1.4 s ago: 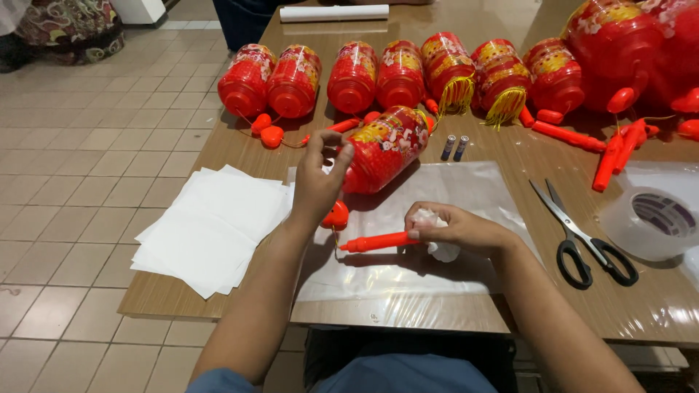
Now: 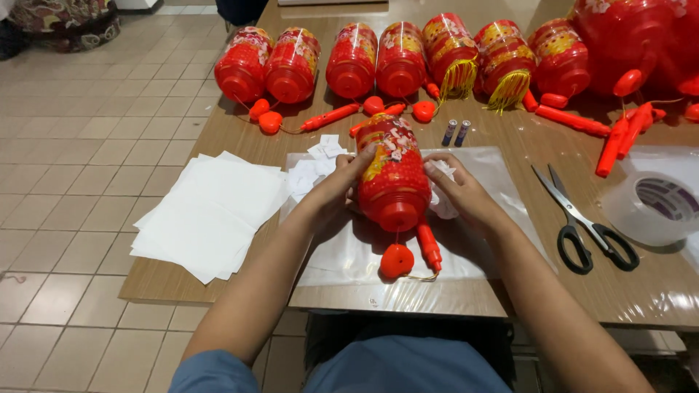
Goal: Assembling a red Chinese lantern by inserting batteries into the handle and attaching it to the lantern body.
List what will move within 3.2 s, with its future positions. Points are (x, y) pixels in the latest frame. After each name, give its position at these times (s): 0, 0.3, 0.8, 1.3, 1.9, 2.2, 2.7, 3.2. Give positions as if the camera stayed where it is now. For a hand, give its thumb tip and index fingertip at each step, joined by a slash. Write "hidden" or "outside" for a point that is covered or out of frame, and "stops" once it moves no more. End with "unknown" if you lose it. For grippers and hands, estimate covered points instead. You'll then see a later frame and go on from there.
red patterned lantern: (391, 172) (389, 177) (384, 166) (391, 179) (398, 158) (400, 162) (398, 170) (379, 170)
crumpled white tissue: (441, 190) (441, 190) (400, 187) (409, 157) (426, 155) (433, 155) (443, 154) (433, 154)
left hand: (380, 139)/(363, 158) (388, 131)/(370, 160) (382, 130)/(381, 145) (382, 149)/(387, 154) (369, 134)/(396, 141) (369, 141)/(363, 144) (384, 142)/(384, 154) (382, 147)/(367, 141)
right hand: (425, 163)/(423, 156) (434, 155)/(419, 152) (402, 185)/(390, 166) (405, 153)/(399, 123) (429, 125)/(398, 128) (418, 127)/(408, 133) (447, 155)/(446, 155) (417, 157)/(444, 148)

